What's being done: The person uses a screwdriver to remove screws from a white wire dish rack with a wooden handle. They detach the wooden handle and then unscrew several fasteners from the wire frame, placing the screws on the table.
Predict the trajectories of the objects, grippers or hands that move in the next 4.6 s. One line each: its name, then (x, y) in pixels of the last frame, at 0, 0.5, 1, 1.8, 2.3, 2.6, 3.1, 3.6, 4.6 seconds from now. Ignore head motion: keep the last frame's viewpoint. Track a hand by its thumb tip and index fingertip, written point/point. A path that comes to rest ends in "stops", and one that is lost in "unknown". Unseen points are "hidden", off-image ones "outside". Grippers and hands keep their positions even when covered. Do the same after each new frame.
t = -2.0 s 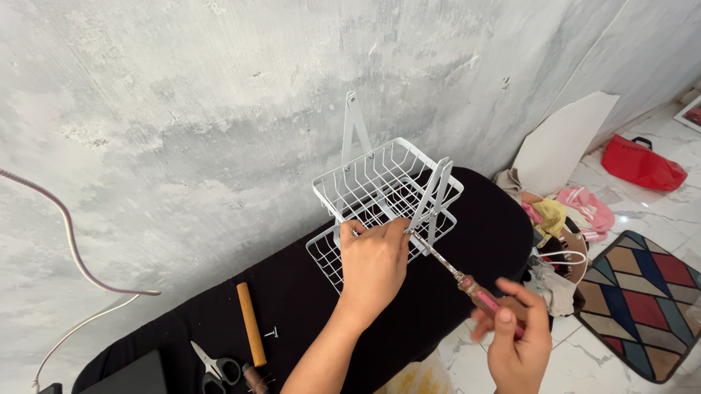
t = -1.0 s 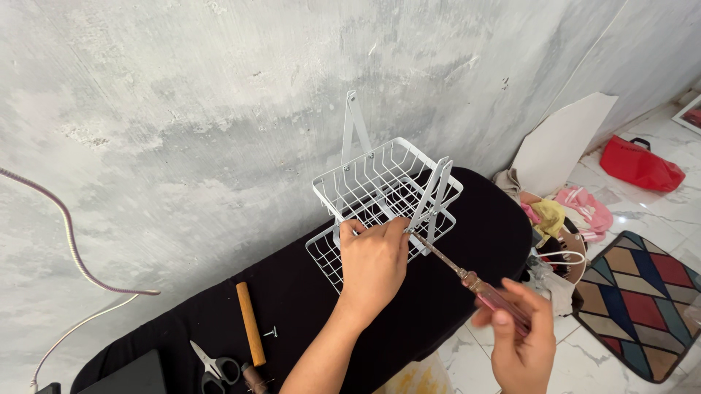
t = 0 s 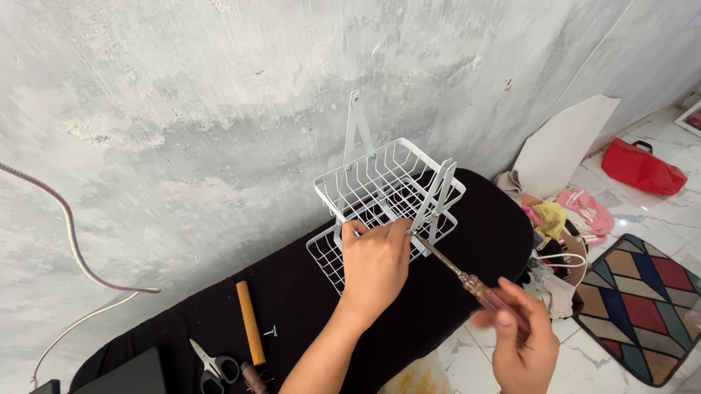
pink-handled screwdriver: (472, 283) (472, 284) (474, 280) (472, 283) (473, 282) (473, 283) (472, 285) (472, 286) (484, 272)
right hand: (500, 308)/(500, 288) (496, 312)/(501, 290) (494, 312)/(500, 294) (498, 304)/(498, 290) (500, 303)/(502, 289) (486, 315)/(497, 299) (482, 314)/(492, 299) (483, 313)/(487, 303) (463, 285)/(462, 270)

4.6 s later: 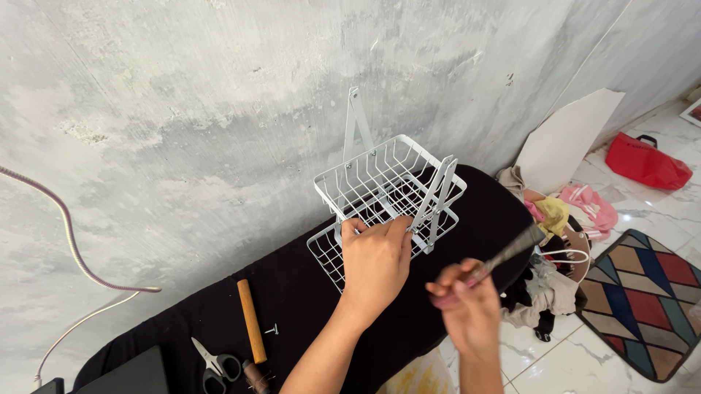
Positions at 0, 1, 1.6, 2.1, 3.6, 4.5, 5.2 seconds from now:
pink-handled screwdriver: (485, 269) (464, 249) (415, 299) (281, 320) (488, 268) (482, 264) (491, 264)
small silver screw: (413, 230) (420, 245) (366, 302) hidden hidden hidden hidden
left hand: (408, 232)/(410, 225) (406, 224)/(405, 226) (336, 255)/(335, 252) (274, 336)/(271, 337) (430, 217)/(431, 209) stops
right hand: (464, 283)/(463, 268) (424, 244)/(429, 242) (373, 297)/(378, 295) (282, 337)/(288, 328) (495, 284)/(497, 262) (486, 286)/(494, 269) (519, 283)/(526, 267)

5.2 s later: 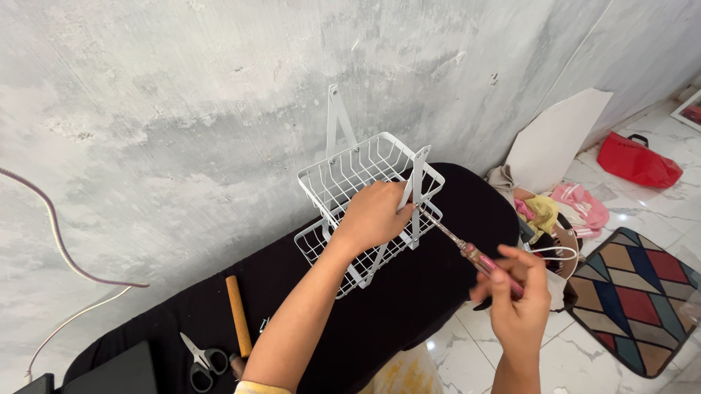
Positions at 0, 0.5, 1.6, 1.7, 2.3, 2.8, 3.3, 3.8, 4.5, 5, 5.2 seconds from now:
left hand: (410, 207)/(410, 202) (411, 206)/(409, 202) (414, 209)/(412, 204) (414, 208)/(413, 203) (413, 208)/(412, 203) (412, 206)/(409, 205) (413, 207)/(411, 205) (413, 207)/(410, 203) (414, 208)/(410, 206) (405, 186)/(420, 198) (409, 198)/(417, 202)
right hand: (495, 268)/(501, 252) (499, 267)/(503, 250) (491, 266)/(492, 255) (485, 267)/(489, 258) (509, 263)/(508, 258) (504, 263)/(502, 256) (504, 264)/(504, 253) (506, 262)/(501, 256) (493, 271)/(498, 259) (500, 270)/(508, 260) (494, 271)/(502, 259)

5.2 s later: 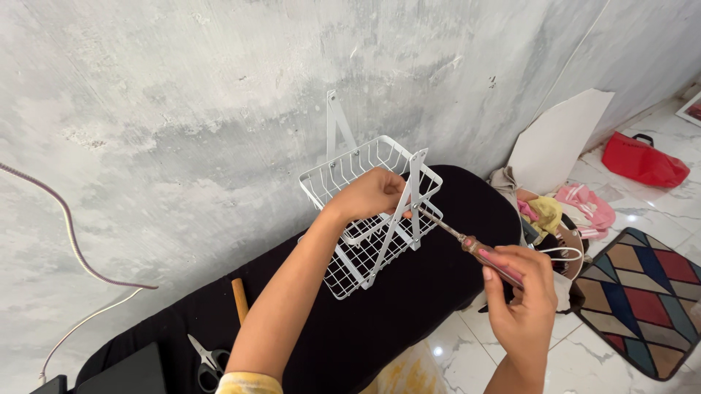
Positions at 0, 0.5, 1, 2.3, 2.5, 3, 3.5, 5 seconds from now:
pink-handled screwdriver: (470, 244) (472, 243) (468, 246) (467, 245) (468, 244) (462, 252) (468, 249) (479, 262)
small silver screw: (416, 208) (416, 208) (416, 208) (416, 208) (416, 208) (416, 208) (416, 208) (397, 189)
left hand: (406, 199)/(413, 202) (411, 200)/(412, 207) (414, 208)/(412, 213) (411, 205)/(412, 210) (412, 202)/(411, 211) (412, 203)/(412, 211) (411, 200)/(410, 210) (397, 170)/(394, 189)
right hand: (488, 267)/(495, 254) (488, 266)/(496, 257) (484, 269)/(488, 264) (495, 258)/(492, 252) (483, 269)/(486, 259) (487, 259)/(481, 256) (483, 263)/(488, 248) (500, 274)/(500, 263)

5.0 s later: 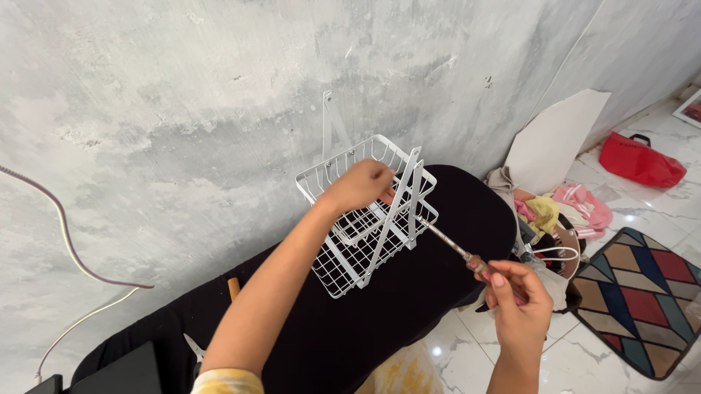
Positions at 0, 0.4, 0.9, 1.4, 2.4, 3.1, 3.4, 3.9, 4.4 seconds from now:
pink-handled screwdriver: (474, 263) (431, 307) (332, 334) (339, 331) (428, 291) (411, 312) stops
small silver screw: (392, 190) (298, 256) (276, 328) stops
left hand: (393, 171)/(389, 189) (290, 236)/(295, 254) (276, 320)/(267, 322) (279, 328)/(277, 316) (325, 311)/(324, 307) (366, 278)/(363, 268) stops
right hand: (495, 275)/(495, 264) (454, 314)/(451, 301) (343, 336)/(341, 329) (352, 332)/(348, 327) (442, 305)/(427, 291) (422, 327)/(418, 310) (420, 326)/(416, 310) (420, 329)/(416, 310) (416, 323)/(411, 311)

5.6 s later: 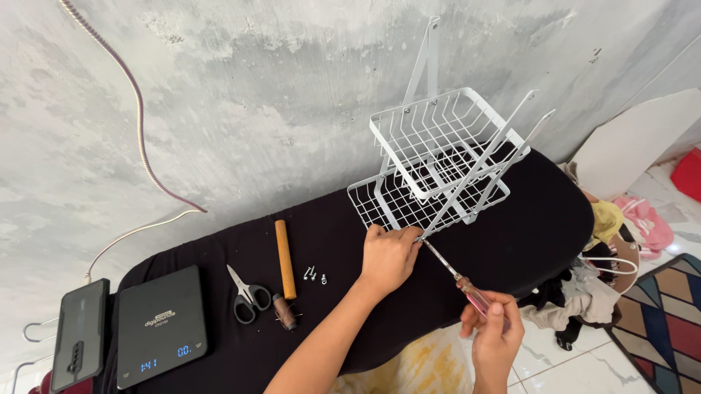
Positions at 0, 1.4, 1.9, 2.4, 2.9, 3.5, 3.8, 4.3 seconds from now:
right hand: (494, 297)/(478, 294) (467, 303)/(470, 306) (479, 305)/(484, 295) (472, 312)/(476, 304) (483, 308)/(475, 298) (479, 310)/(475, 300) (479, 314)/(488, 294) (477, 315)/(477, 301)

